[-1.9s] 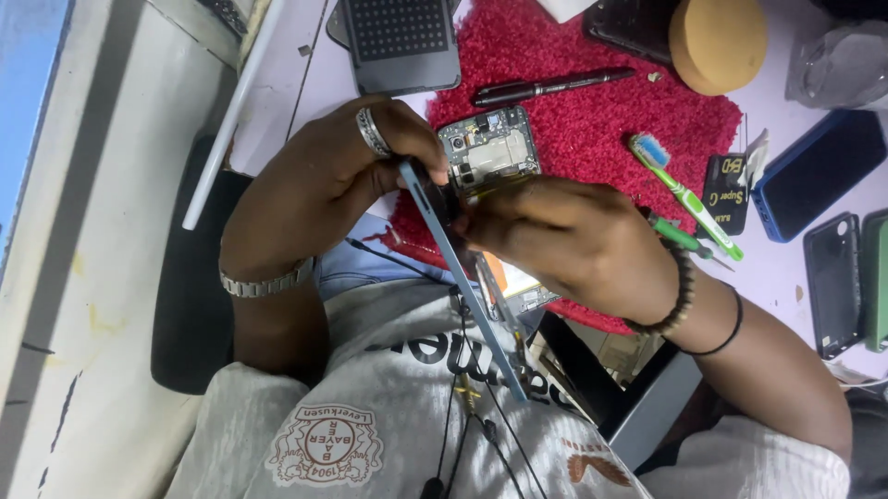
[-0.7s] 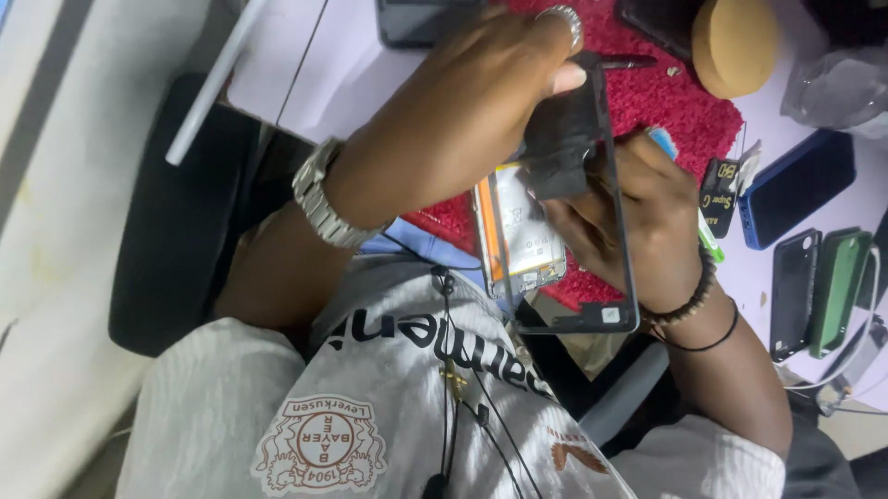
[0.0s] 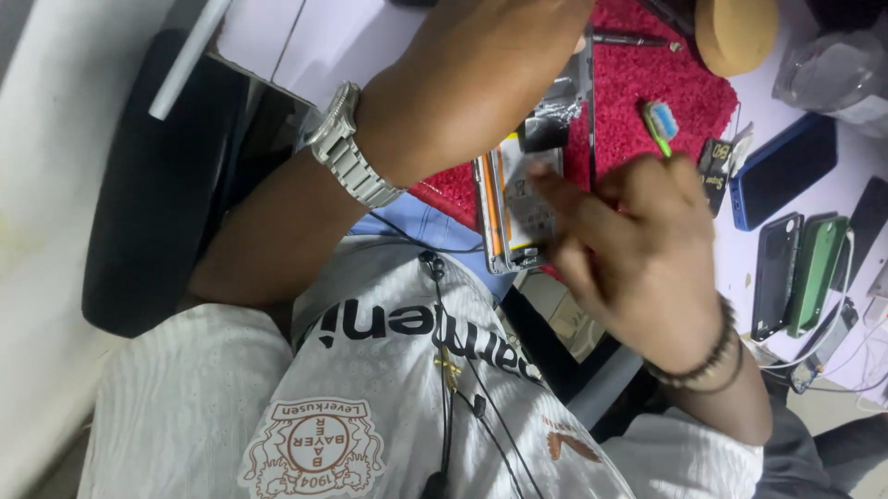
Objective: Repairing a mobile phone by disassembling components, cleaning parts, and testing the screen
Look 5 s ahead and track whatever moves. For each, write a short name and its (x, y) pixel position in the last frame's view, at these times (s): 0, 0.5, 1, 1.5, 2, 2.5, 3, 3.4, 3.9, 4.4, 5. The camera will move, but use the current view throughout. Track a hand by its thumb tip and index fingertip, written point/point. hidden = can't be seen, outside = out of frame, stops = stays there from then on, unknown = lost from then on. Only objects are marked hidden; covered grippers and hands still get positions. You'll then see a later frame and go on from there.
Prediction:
smartphone with black screen and exposed battery: (527, 180) (527, 180) (527, 180) (527, 180) (527, 180) (527, 180) (549, 169) (555, 163) (669, 172) (703, 161) (670, 170)
light blue phone housing frame: (554, 159) (534, 160) (527, 167) (530, 166) (529, 174) (548, 162) (549, 162) (554, 163) (677, 165) (700, 160) (682, 164)
right hand: (567, 212)/(544, 171) (555, 176)/(533, 128) (545, 175)/(524, 144) (546, 177)/(527, 142) (533, 178)/(531, 167) (628, 235)/(598, 189) (481, 275)/(524, 235) (524, 250)/(534, 208) (686, 261)/(695, 204) (757, 243)/(739, 181) (639, 258)/(680, 224)

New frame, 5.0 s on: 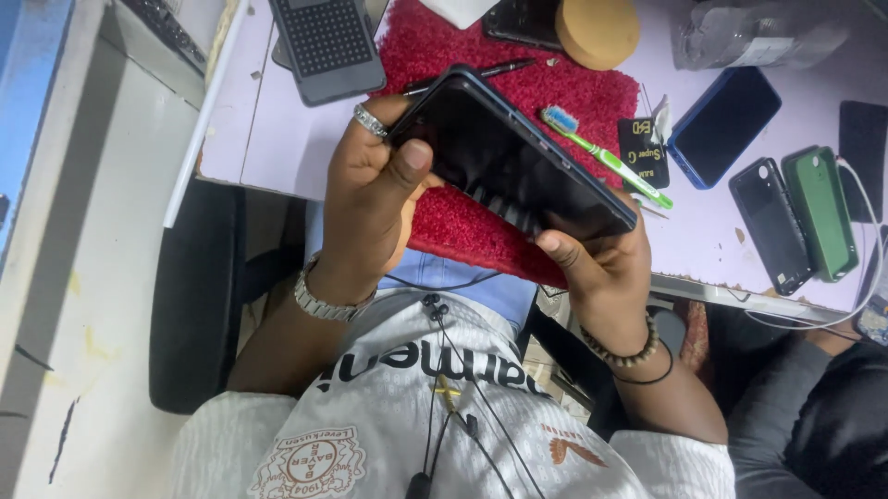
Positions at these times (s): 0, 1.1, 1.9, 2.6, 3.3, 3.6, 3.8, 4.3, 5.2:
smartphone with black screen and exposed battery: (511, 157) (538, 203) (563, 222) (574, 215) (541, 202) (555, 195) (594, 246) (623, 207) (567, 191)
light blue phone housing frame: (520, 150) (532, 198) (555, 215) (557, 214) (534, 191) (548, 185) (584, 237) (599, 199) (562, 189)
left hand: (423, 146)/(420, 105) (494, 197)/(505, 175) (548, 215)/(536, 186) (525, 185)/(562, 195) (517, 184)/(526, 154) (522, 203)/(515, 173) (528, 224)/(572, 221) (549, 214)/(538, 173) (471, 177)/(499, 165)
right hand: (545, 237)/(578, 199) (560, 227)/(570, 218) (599, 244)/(592, 219) (562, 225)/(562, 212) (558, 227)/(568, 211) (542, 228)/(564, 222) (596, 277)/(671, 206) (690, 228)/(693, 211) (595, 206)/(614, 191)

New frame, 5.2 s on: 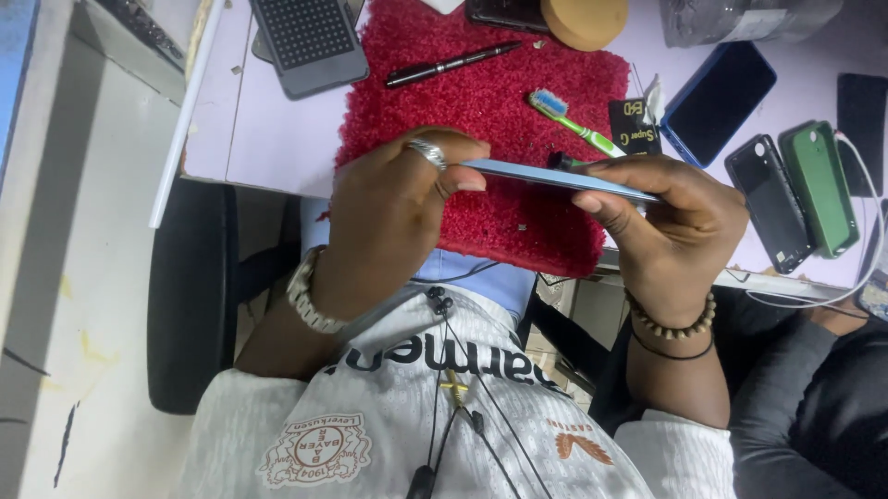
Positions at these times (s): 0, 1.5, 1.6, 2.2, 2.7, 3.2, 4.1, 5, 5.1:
smartphone with black screen and exposed battery: (541, 177) (506, 237) (504, 244) (504, 250) stops
light blue phone housing frame: (544, 176) (509, 231) (512, 240) (513, 247) stops
left hand: (452, 168)/(480, 155) (503, 249)/(483, 213) (509, 251)/(492, 214) (516, 247)/(492, 223) stops
right hand: (578, 192)/(597, 175) (558, 294)/(528, 182) (561, 249)/(476, 218) (539, 254)/(451, 251) (539, 256)/(449, 249) (536, 254)/(444, 265) stops

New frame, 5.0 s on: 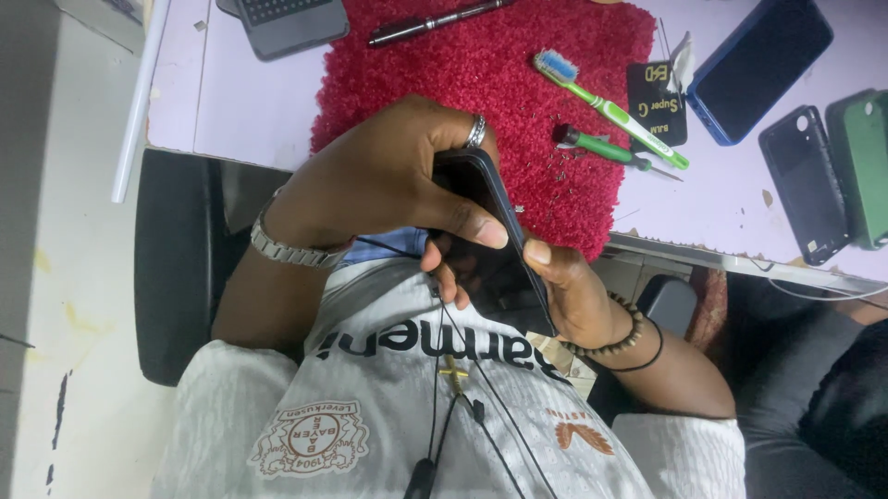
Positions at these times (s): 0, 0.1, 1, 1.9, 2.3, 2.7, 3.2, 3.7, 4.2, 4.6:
smartphone with black screen and exposed battery: (493, 245) (493, 245) (492, 245) (488, 238) (487, 218) (475, 218) (496, 196) (516, 195) stops
light blue phone housing frame: (501, 243) (501, 242) (500, 243) (492, 238) (487, 218) (475, 218) (496, 196) (516, 195) stops
left hand: (507, 242)/(483, 219) (507, 242)/(484, 216) (508, 240)/(486, 218) (508, 227)/(488, 194) (449, 103)/(513, 85) (441, 124)/(495, 109) (424, 87)/(455, 78) (358, 66)/(414, 53) (367, 75)/(405, 58) (369, 64)/(405, 55)
right hand: (532, 250)/(432, 260) (531, 249)/(429, 260) (530, 245)/(436, 248) (530, 231)/(431, 242) (598, 174)/(428, 192) (567, 199)/(417, 203) (599, 175)/(435, 180) (608, 178)/(453, 183) (610, 180)/(448, 186) (608, 180)/(447, 189)

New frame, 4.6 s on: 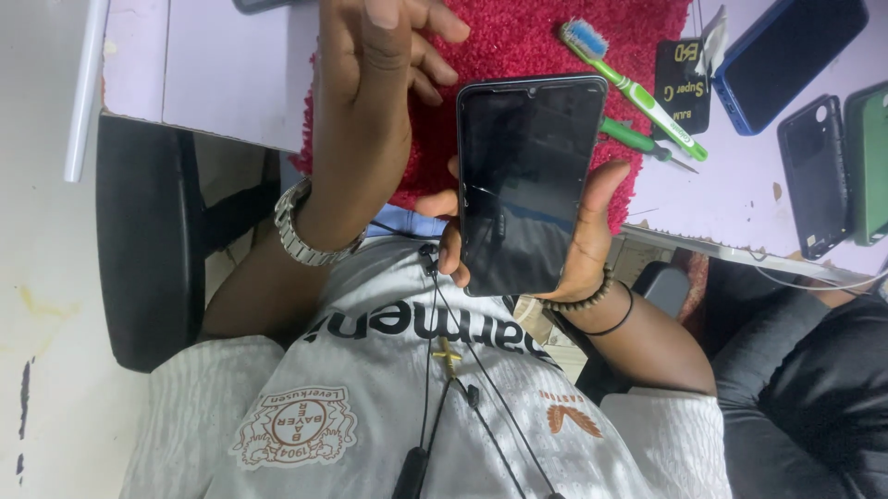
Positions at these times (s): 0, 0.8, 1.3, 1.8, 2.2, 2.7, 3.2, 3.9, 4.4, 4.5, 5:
smartphone with black screen and exposed battery: (524, 186) (523, 188) (519, 189) (503, 184) (502, 184) (501, 183) (501, 182) (514, 177) (534, 171) (539, 173) (545, 177)
light blue phone housing frame: (524, 186) (523, 188) (519, 189) (503, 184) (502, 184) (501, 183) (501, 182) (514, 177) (534, 171) (539, 173) (545, 177)
left hand: (376, 16)/(416, 5) (381, 18)/(421, 3) (384, 19)/outside (381, 8)/outside (386, 10)/outside (386, 9)/outside (385, 5)/outside (387, 9)/outside (382, 9)/outside stops
right hand: (630, 168)/(450, 166) (624, 172)/(448, 173) (622, 174)/(446, 172) (623, 170)/(431, 166) (622, 170)/(430, 169) (621, 169)/(429, 166) (623, 168)/(427, 171) (638, 160)/(460, 123) (642, 194)/(463, 141) (647, 197)/(467, 143) (649, 200)/(466, 152)

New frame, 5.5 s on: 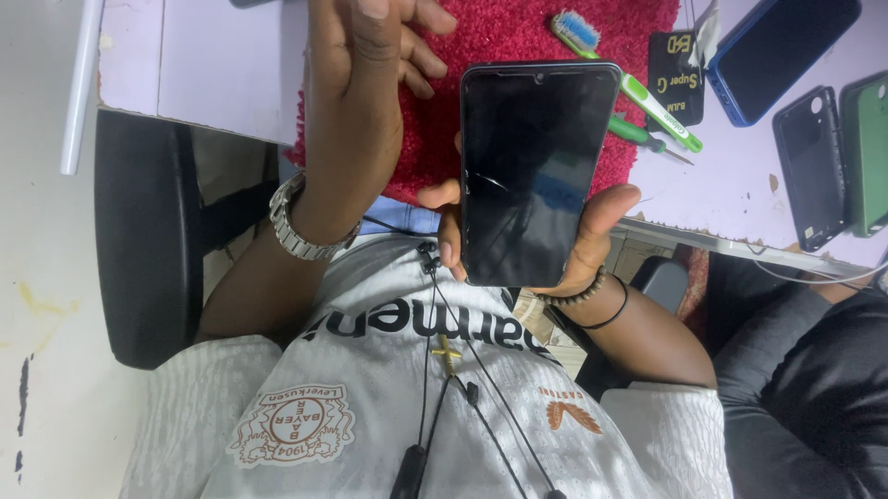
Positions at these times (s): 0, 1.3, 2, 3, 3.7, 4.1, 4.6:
smartphone with black screen and exposed battery: (531, 173) (574, 62) (558, 57) (550, 58) stops
light blue phone housing frame: (531, 173) (574, 62) (558, 57) (550, 58) stops
left hand: (372, 3)/outside (499, 133)/(494, 72) (492, 123)/(479, 67) (472, 148)/(475, 61) (470, 151)/(473, 64) stops
right hand: (637, 195)/(455, 146) (629, 114)/(569, 31) (534, 156)/(557, 67) (535, 155)/(558, 61) (538, 156)/(551, 66) stops

